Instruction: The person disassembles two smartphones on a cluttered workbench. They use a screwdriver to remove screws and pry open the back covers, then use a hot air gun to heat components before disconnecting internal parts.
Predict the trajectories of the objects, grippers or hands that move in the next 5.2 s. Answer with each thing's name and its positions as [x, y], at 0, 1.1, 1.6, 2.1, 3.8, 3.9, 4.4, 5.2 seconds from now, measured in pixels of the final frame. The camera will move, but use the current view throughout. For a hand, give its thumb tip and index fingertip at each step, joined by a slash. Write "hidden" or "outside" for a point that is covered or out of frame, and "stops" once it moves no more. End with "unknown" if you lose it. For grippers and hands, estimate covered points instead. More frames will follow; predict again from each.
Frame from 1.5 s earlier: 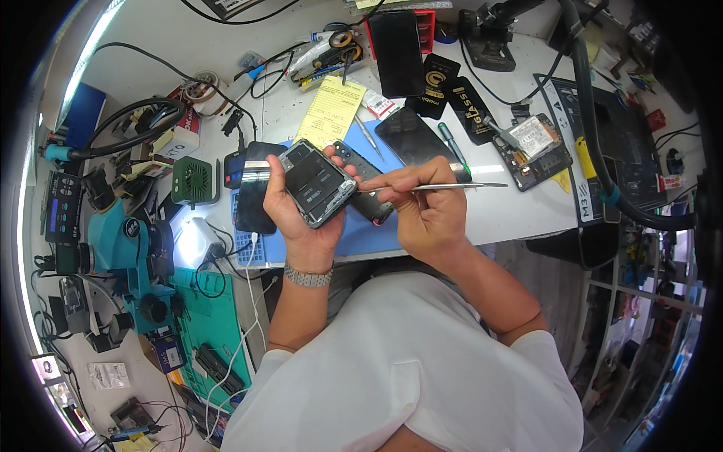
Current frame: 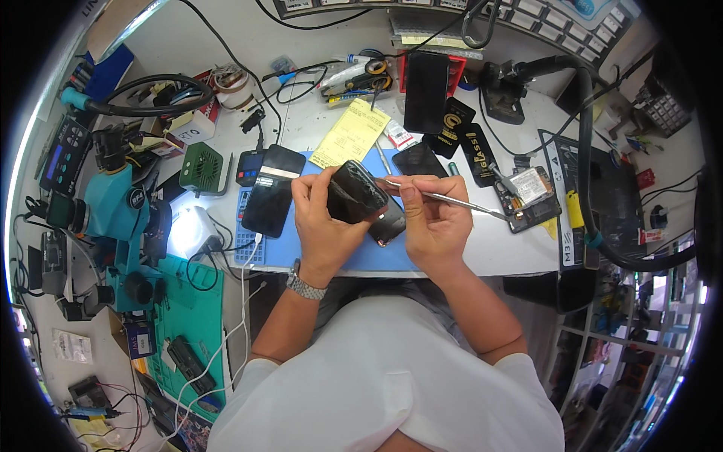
opened phone body with silver frame: [357, 194] [349, 206] [312, 194] [308, 198] [314, 201] [314, 203] [310, 204] [299, 214]
cracked black display panel: [352, 194] [342, 208] [318, 197] [315, 201] [318, 202] [319, 205] [312, 202] [299, 211]
thin metal pry tool: [446, 199] [428, 172] [431, 173] [387, 222] [416, 200] [419, 203] [365, 236] [377, 215]
left hand: [380, 209]/[336, 168] [377, 225]/[334, 173] [341, 199]/[294, 161] [304, 178]/[285, 165] [340, 215]/[278, 183] [339, 218]/[279, 186] [330, 227]/[276, 182] [300, 219]/[271, 199]
right hand: [404, 194]/[416, 183] [393, 176]/[398, 172] [384, 172]/[397, 162] [346, 220]/[353, 211] [377, 202]/[374, 193] [383, 204]/[378, 193] [360, 235]/[350, 226] [358, 239]/[365, 221]

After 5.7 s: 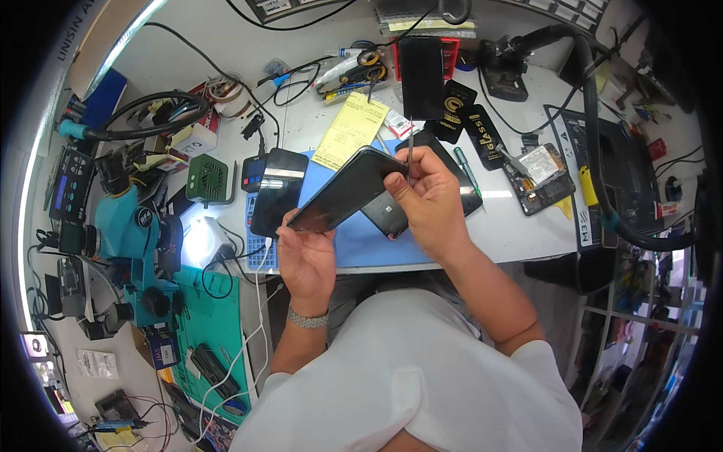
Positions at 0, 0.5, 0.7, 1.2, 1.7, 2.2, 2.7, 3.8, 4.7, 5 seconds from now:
opened phone body with silver frame: [345, 194] [335, 196] [342, 196] [332, 200] [332, 201] [316, 217] [325, 220] [310, 228] [335, 209] [341, 210]
cracked black display panel: [345, 191] [340, 196] [347, 196] [337, 200] [336, 201] [320, 217] [329, 221] [313, 228] [339, 207] [344, 208]
thin metal pry tool: [410, 156] [375, 154] [374, 163] [363, 174] [341, 171] [343, 199] [343, 205] [330, 218] [374, 192] [379, 190]
left hand: [278, 231]/[306, 208] [344, 221]/[334, 182] [361, 246]/[337, 180] [359, 256]/[329, 182] [365, 249]/[325, 176] [333, 264]/[310, 180] [332, 270]/[314, 187] [321, 280]/[302, 192] [333, 245]/[305, 179] [337, 246]/[305, 176]
right hand: [382, 178]/[385, 164] [336, 214]/[352, 156] [338, 236]/[352, 163] [347, 236]/[339, 169] [351, 238]/[340, 170] [340, 258]/[343, 206] [338, 256]/[346, 195] [337, 260]/[335, 200] [375, 242]/[359, 189] [382, 243]/[366, 185]

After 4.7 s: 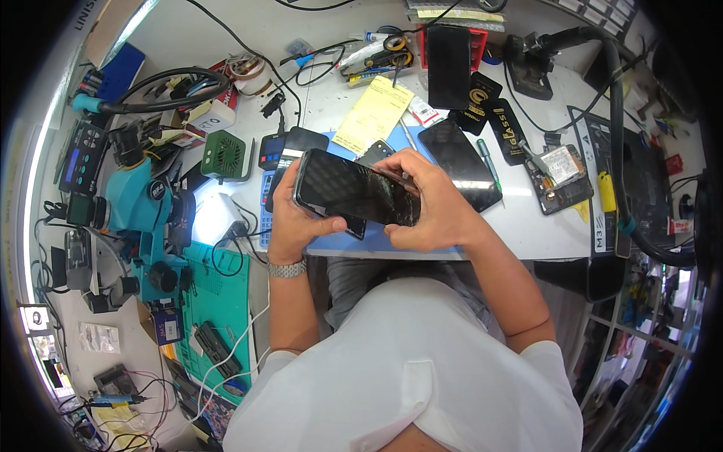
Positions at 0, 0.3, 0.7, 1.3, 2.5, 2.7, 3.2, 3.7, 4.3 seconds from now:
opened phone body with silver frame: [355, 191] [360, 192] [357, 204] [388, 182] [411, 202] [395, 190] [362, 193] [374, 194] [390, 201]
cracked black display panel: [358, 189] [364, 190] [361, 203] hidden [439, 190] [431, 176] [465, 167] [491, 203] hidden
thin metal pry tool: [395, 176] [401, 175] [391, 191] [459, 209] [473, 220] [457, 204] [536, 156] [569, 213] hidden
left hand: [350, 228]/[325, 158] [354, 229]/[325, 156] [358, 239]/[328, 160] [402, 211]/[387, 148] [417, 232]/[401, 167] [414, 221]/[387, 156] [382, 217]/[330, 163] [380, 222]/[331, 171] [384, 233]/[365, 178]
right hand: [393, 227]/[380, 172] [400, 229]/[388, 169] [391, 240]/[387, 183] [424, 212]/[411, 139] [450, 211]/[426, 167] [431, 176]/[426, 159] [498, 127]/[490, 130] [536, 184]/[532, 180] [650, 248]/[650, 250]

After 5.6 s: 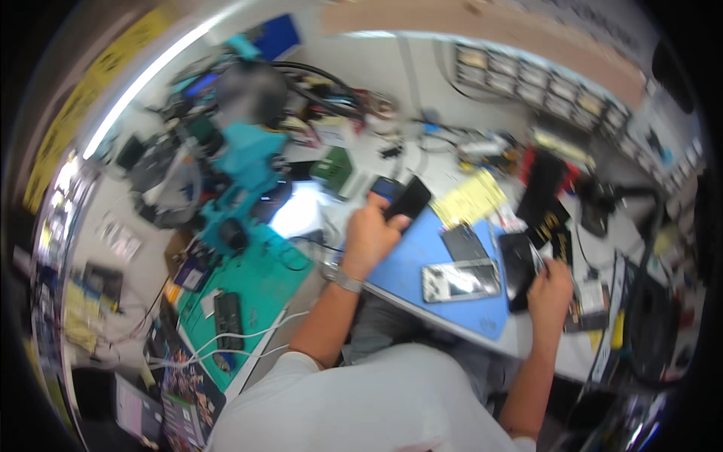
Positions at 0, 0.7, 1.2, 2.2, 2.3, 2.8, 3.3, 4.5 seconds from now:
opened phone body with silver frame: [460, 280] [461, 280] [476, 261] [489, 256] stops
thin metal pry tool: [538, 261] [548, 270] [555, 276] stops
intact black smartphone: [402, 207] [376, 228] [363, 242] [362, 244] [364, 243] [357, 238] [373, 238] [385, 244]
white charging cable: [291, 318] [352, 314] [351, 314] [351, 319] [354, 318] [350, 335] hidden hidden
left hand: [405, 218]/[387, 206] [341, 208]/[390, 207] [330, 222]/[377, 218] [321, 228]/[367, 217] [323, 226]/[373, 218] [309, 222]/[358, 210] [361, 212]/[371, 231] [387, 227]/[384, 224]
right hand: [547, 272]/[547, 262] [456, 301]/[454, 266] [466, 281]/[465, 245] [372, 297]/[372, 305] [374, 298]/[375, 305] [367, 324]/[370, 330] [396, 280]/[392, 272] [407, 291]/[411, 291]

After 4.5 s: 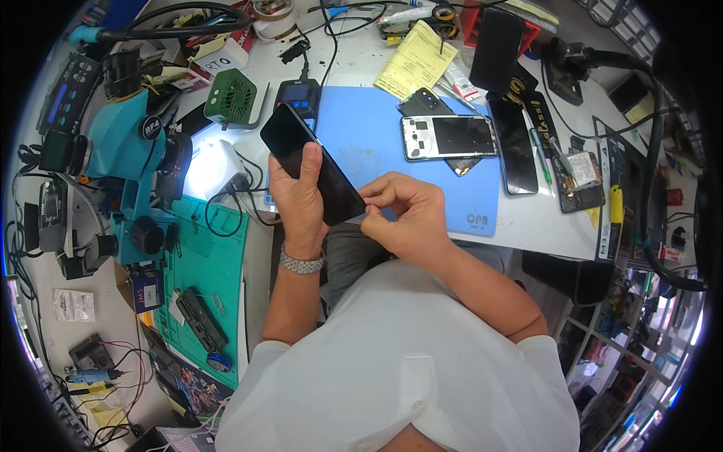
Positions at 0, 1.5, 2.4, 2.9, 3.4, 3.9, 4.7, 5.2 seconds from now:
intact black smartphone: [313, 165] [328, 171] [325, 164] [344, 162] [351, 174] [338, 176] [343, 159] [332, 158]
left hand: [308, 142]/[303, 139] [337, 157]/[319, 140] [313, 142]/[331, 129] [329, 149]/[357, 121] [333, 162]/[349, 160] [316, 167]/[337, 146] [338, 151]/[294, 137] [343, 154]/[273, 145]
right hand: [363, 213]/[369, 210] [352, 171]/[357, 166] [356, 186]/[354, 171] [380, 189]/[383, 193] [371, 202]/[383, 203] [365, 206]/[373, 215] [390, 163]/[424, 164] [397, 158]/[403, 157]

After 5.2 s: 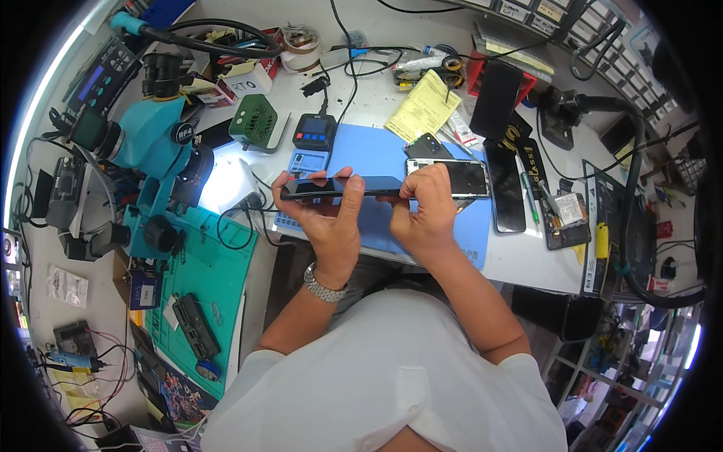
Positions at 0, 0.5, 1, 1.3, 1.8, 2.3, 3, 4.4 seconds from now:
thin metal pry tool: [526, 192] [526, 192] hidden hidden hidden [488, 140] [421, 174] [370, 159]
intact black smartphone: [345, 189] [333, 198] [352, 190] [356, 183] [357, 183] [353, 184] [359, 194] [341, 212]
left hand: [355, 185]/[293, 170] [362, 207]/[291, 167] [370, 195]/[308, 142] [374, 189]/[310, 136] [376, 188]/[314, 134] [371, 183]/[311, 134] [380, 198]/[323, 140] [367, 207]/[328, 152]
right hand: [400, 194]/[406, 193] [364, 214]/[374, 208] [514, 182]/[513, 167] [526, 166]/[522, 159] [518, 153]/[524, 140] [504, 139]/[504, 134] [395, 170]/[415, 168] [364, 183]/[363, 176]

